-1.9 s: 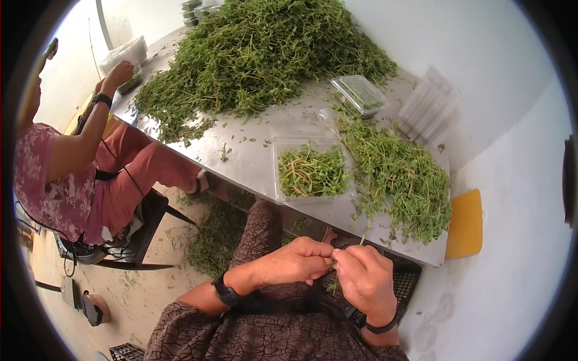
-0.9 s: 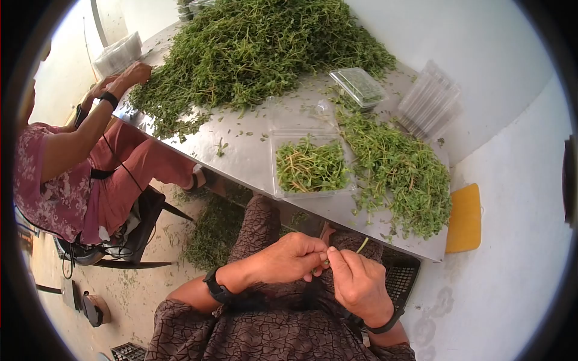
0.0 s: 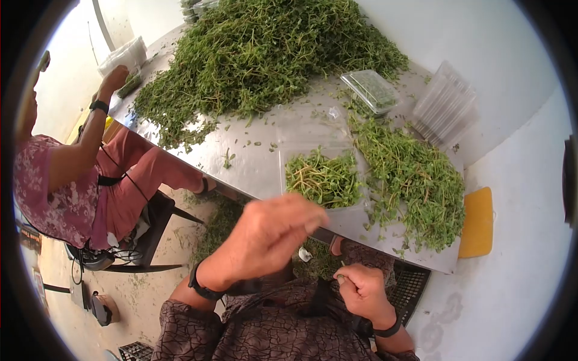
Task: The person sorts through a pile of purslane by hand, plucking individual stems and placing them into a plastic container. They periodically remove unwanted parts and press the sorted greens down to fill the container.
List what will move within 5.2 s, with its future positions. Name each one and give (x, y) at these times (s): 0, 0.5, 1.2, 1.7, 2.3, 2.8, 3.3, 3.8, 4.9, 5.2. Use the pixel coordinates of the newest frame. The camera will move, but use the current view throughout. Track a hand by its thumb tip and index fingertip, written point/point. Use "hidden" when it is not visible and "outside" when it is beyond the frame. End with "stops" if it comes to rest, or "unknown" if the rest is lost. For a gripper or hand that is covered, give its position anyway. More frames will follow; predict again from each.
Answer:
purslane sprig: hidden hidden hidden hidden (438, 213) (472, 206) (387, 257) (348, 265) (342, 261) (341, 257)
left hand: (308, 222)/(324, 219) (301, 155)/(313, 135) (297, 185)/(292, 165) (294, 216)/(291, 185) (315, 252)/(325, 241) (326, 254)/(338, 247) (365, 242)/(382, 244) (349, 246)/(368, 245) (340, 265)/(354, 270) (344, 262)/(351, 271)
right hand: (343, 280)/(338, 276) (334, 276)/(330, 270) (328, 280)/(329, 272) (390, 266)/(394, 256) (436, 213)/(443, 216) (481, 194)/(474, 197) (397, 246)/(392, 242) (351, 276)/(351, 265) (363, 271)/(361, 259) (360, 272)/(357, 258)

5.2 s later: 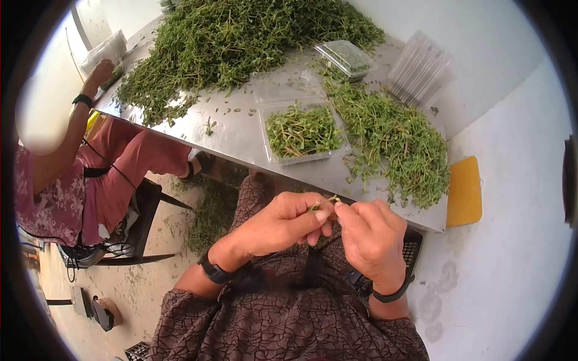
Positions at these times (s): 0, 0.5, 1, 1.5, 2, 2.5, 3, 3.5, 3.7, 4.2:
purslane sprig: (325, 207) (332, 228) (322, 215) (325, 208) (325, 222) (328, 218) (321, 205) hidden hidden hidden
left hand: (328, 209)/(337, 221) (333, 231)/(332, 240) (315, 193)/(333, 203) (324, 219)/(331, 222) (321, 221)/(327, 224) (327, 222)/(323, 222) (310, 187)/(326, 194) (274, 106)/(287, 90) (242, 103)/(260, 87) (252, 135)/(259, 118)
right hand: (347, 223)/(341, 205) (354, 219)/(355, 217) (355, 207)/(343, 202) (338, 220)/(339, 199) (340, 228)/(336, 218) (337, 226)/(332, 219) (362, 208)/(357, 207) (357, 205)/(351, 200) (380, 178)/(376, 169) (380, 117)/(384, 97)

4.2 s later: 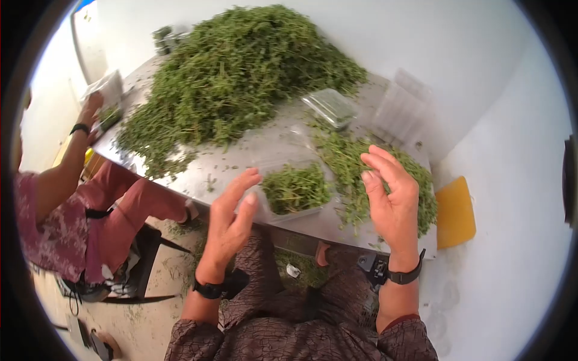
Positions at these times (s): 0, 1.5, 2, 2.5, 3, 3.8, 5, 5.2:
purslane sprig: hidden (430, 204) (417, 201) (331, 239) (338, 246) (342, 253) hidden hidden
left hand: (253, 196)/(256, 179) (272, 220)/(280, 201) (278, 230)/(281, 207) (332, 248)/(338, 222) (330, 256)/(337, 244) (323, 241)/(337, 248) (268, 189)/(286, 159) (257, 192)/(275, 162)
right hand: (364, 174)/(367, 155) (430, 213)/(430, 212) (422, 192)/(418, 187) (340, 240)/(343, 232) (343, 249)/(343, 239) (358, 243)/(357, 232) (352, 230)/(348, 226) (362, 227)/(360, 222)

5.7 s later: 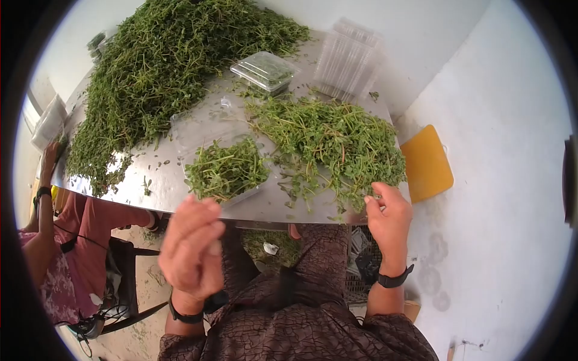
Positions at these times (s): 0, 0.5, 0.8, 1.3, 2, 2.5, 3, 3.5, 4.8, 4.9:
small purslane sprig: hidden (371, 192) (368, 190) (346, 198) (313, 143) hidden hidden hidden hidden hidden
purslane sprig: hidden hidden hidden hidden hidden hidden hidden (354, 177) (263, 238) (259, 235)
left hand: (212, 235)/(217, 224) (271, 257)/(280, 247) (274, 256)/(282, 247) (278, 254)/(285, 245) (217, 227)/(216, 216) (208, 221)/(210, 207) (266, 244)/(274, 234) (267, 243)/(271, 232) (249, 246)/(254, 233) (250, 240)/(247, 228)
right hand: (371, 198)/(376, 185) (368, 199)/(371, 186) (370, 193)/(370, 184) (354, 190)/(356, 190) (317, 153)/(319, 145) (336, 181)/(336, 165) (334, 189)/(346, 186) (358, 178)/(359, 180) (273, 243)/(262, 231) (271, 238)/(258, 227)

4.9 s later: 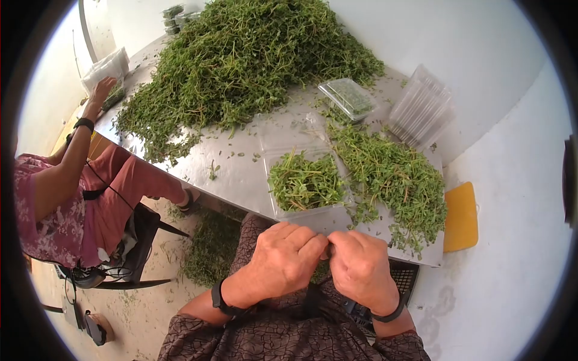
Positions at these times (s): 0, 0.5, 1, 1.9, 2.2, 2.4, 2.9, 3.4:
purslane sprig: (328, 248) (315, 176) hidden hidden hidden hidden hidden hidden
leafy purslane sprig: hidden hidden hidden (406, 197) (432, 190) (428, 178) (378, 225) (348, 255)
left hand: (316, 250)/(321, 240) (297, 187)/(309, 173) (277, 197)/(287, 180) (329, 265)/(344, 257) (326, 259)/(340, 252) (330, 257)/(345, 250) (357, 245)/(378, 213) (338, 254)/(340, 247)
right hand: (335, 253)/(331, 241) (368, 169)/(368, 155) (385, 187)/(385, 178) (401, 197)/(406, 200) (437, 192)/(437, 196) (436, 194)/(435, 198) (386, 237)/(389, 235) (356, 258)/(360, 242)

